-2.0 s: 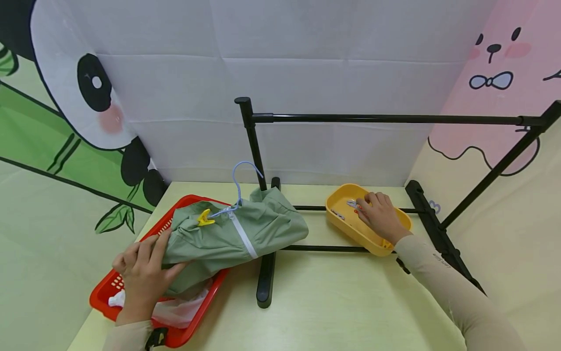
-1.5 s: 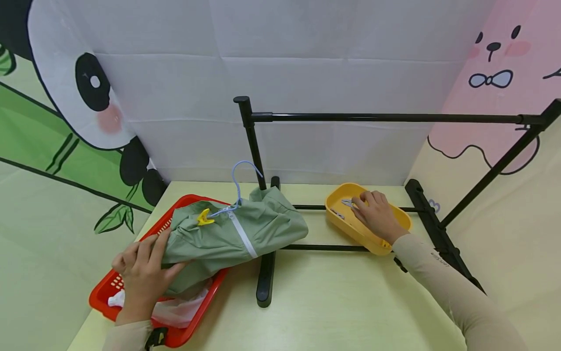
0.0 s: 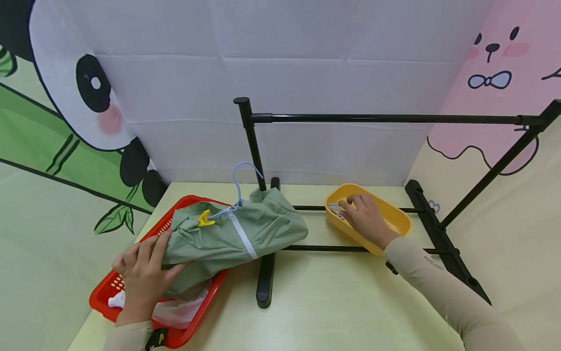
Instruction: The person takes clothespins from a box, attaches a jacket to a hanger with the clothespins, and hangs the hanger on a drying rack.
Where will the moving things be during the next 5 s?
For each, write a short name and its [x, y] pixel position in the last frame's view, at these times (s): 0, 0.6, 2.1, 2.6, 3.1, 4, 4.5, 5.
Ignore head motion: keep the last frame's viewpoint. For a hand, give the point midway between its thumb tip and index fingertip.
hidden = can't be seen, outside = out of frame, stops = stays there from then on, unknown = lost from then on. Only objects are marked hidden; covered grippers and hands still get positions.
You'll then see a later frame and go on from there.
pale gray clothespin: [335, 207] [329, 209] [316, 213] [313, 215] [309, 216] [302, 216] [296, 215] [290, 215]
right hand: [332, 210] [326, 211] [313, 214] [310, 216] [305, 217] [299, 215] [294, 215] [287, 214]

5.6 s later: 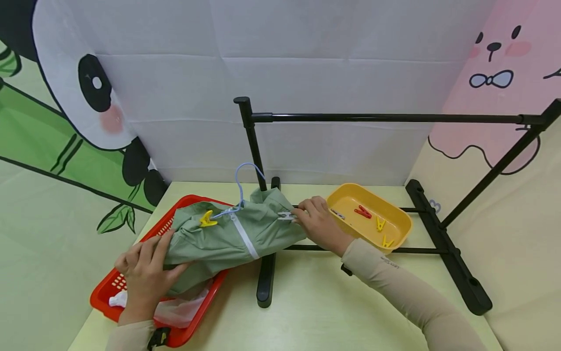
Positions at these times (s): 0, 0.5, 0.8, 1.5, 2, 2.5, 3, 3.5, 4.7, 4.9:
light blue hanger: [240, 204] [240, 204] [242, 204] [242, 204] [243, 205] [243, 204] [240, 204] [235, 200] [225, 195] [223, 193]
pale gray clothespin: [287, 215] [283, 215] [283, 216] [282, 218] [282, 218] [282, 218] [282, 217] [281, 212] [275, 201] [273, 200]
yellow clothespin: [207, 220] [207, 220] [207, 221] [209, 221] [210, 222] [209, 222] [206, 220] [201, 218] [190, 213] [190, 212]
left hand: [174, 243] [174, 243] [173, 243] [175, 242] [175, 243] [174, 242] [171, 242] [168, 243] [160, 245] [159, 244]
right hand: [284, 215] [281, 215] [279, 216] [278, 218] [278, 218] [278, 218] [277, 219] [275, 217] [276, 222] [275, 223]

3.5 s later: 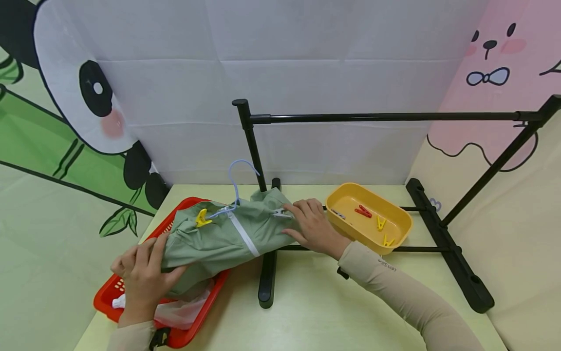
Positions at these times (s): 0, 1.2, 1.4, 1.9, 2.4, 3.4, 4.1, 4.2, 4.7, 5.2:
green and white jacket: [230, 241] [224, 237] [223, 236] [221, 236] [221, 235] [221, 235] [220, 235] [220, 235] [220, 232] [223, 227]
light blue hanger: [236, 201] [225, 196] [224, 195] [222, 195] [221, 196] [221, 196] [221, 194] [221, 193] [232, 186] [248, 176]
pale gray clothespin: [281, 213] [275, 202] [274, 201] [272, 199] [270, 197] [269, 196] [271, 196] [271, 196] [283, 192] [297, 188]
yellow clothespin: [202, 219] [191, 215] [191, 214] [189, 213] [188, 212] [188, 211] [187, 210] [187, 210] [196, 200] [211, 185]
left hand: [170, 245] [162, 246] [161, 246] [161, 246] [162, 245] [163, 244] [161, 243] [161, 243] [152, 242] [151, 243]
right hand: [275, 218] [277, 223] [276, 223] [271, 223] [270, 220] [269, 219] [271, 218] [271, 218] [279, 215] [290, 212]

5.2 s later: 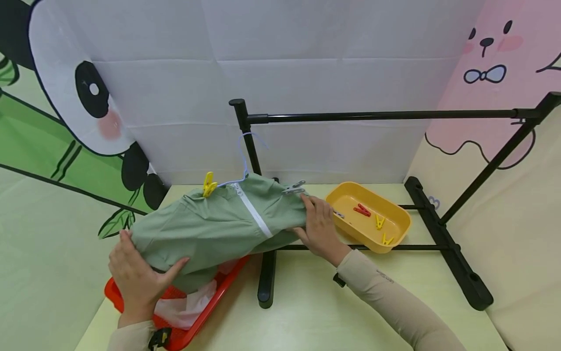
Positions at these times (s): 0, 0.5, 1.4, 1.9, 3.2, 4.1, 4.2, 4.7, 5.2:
green and white jacket: [221, 227] [227, 225] [233, 225] [237, 224] [249, 218] [256, 216] [257, 215] [263, 212] [268, 210]
light blue hanger: [245, 175] [254, 173] [260, 173] [267, 173] [287, 172] [296, 171] [296, 171] [304, 169] [310, 168]
pale gray clothespin: [295, 187] [302, 188] [307, 188] [312, 189] [327, 195] [333, 198] [334, 198] [339, 199] [343, 199]
yellow clothespin: [209, 185] [219, 181] [227, 180] [233, 179] [255, 171] [265, 167] [267, 166] [276, 162] [281, 161]
left hand: [149, 244] [153, 243] [158, 242] [164, 242] [183, 248] [194, 249] [195, 248] [200, 241] [208, 235]
right hand: [288, 211] [294, 211] [300, 211] [305, 213] [316, 219] [320, 221] [321, 221] [324, 221] [327, 221]

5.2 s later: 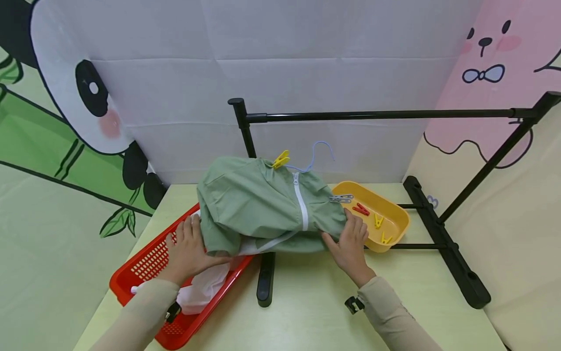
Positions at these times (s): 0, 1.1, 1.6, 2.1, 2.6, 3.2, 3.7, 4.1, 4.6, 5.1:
green and white jacket: [267, 209] [272, 207] [273, 207] [273, 208] [273, 208] [274, 209] [275, 207] [277, 207] stops
light blue hanger: [309, 168] [314, 168] [315, 169] [314, 170] [313, 171] [312, 172] [315, 171] [318, 170] [320, 169] [325, 166]
pale gray clothespin: [342, 198] [345, 199] [345, 200] [345, 201] [343, 202] [343, 202] [346, 202] [348, 201] [350, 200] [355, 199]
yellow clothespin: [280, 160] [286, 160] [286, 161] [286, 163] [285, 165] [284, 165] [288, 163] [292, 160] [294, 159] [298, 156]
left hand: [207, 234] [218, 228] [220, 227] [225, 226] [229, 230] [231, 229] [226, 227] [220, 229] stops
right hand: [326, 220] [328, 220] [328, 222] [328, 222] [328, 223] [328, 222] [330, 222] [333, 222] [335, 221] [338, 219]

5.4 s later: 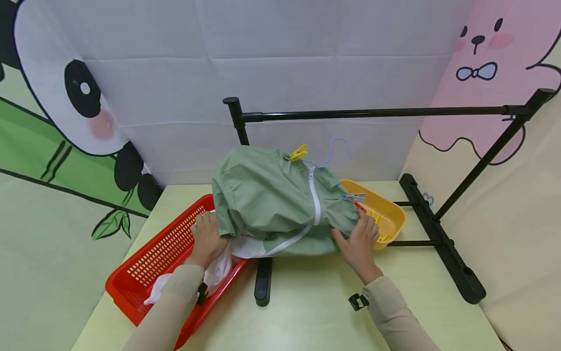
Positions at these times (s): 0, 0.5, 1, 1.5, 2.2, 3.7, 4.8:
green and white jacket: [280, 204] [288, 203] [295, 203] [299, 204] [307, 204] [323, 203] [339, 200]
light blue hanger: [326, 163] [337, 161] [343, 159] [349, 159] [356, 159] [371, 157] [390, 156]
pale gray clothespin: [354, 197] [364, 196] [371, 196] [376, 196] [382, 197] [398, 197] [417, 198]
yellow clothespin: [298, 153] [310, 149] [316, 147] [321, 147] [328, 147] [344, 144] [363, 141]
left hand: [215, 223] [221, 217] [227, 214] [232, 214] [243, 211] [266, 204] [287, 198]
right hand: [338, 217] [345, 215] [350, 215] [354, 215] [359, 215] [373, 213] [389, 214]

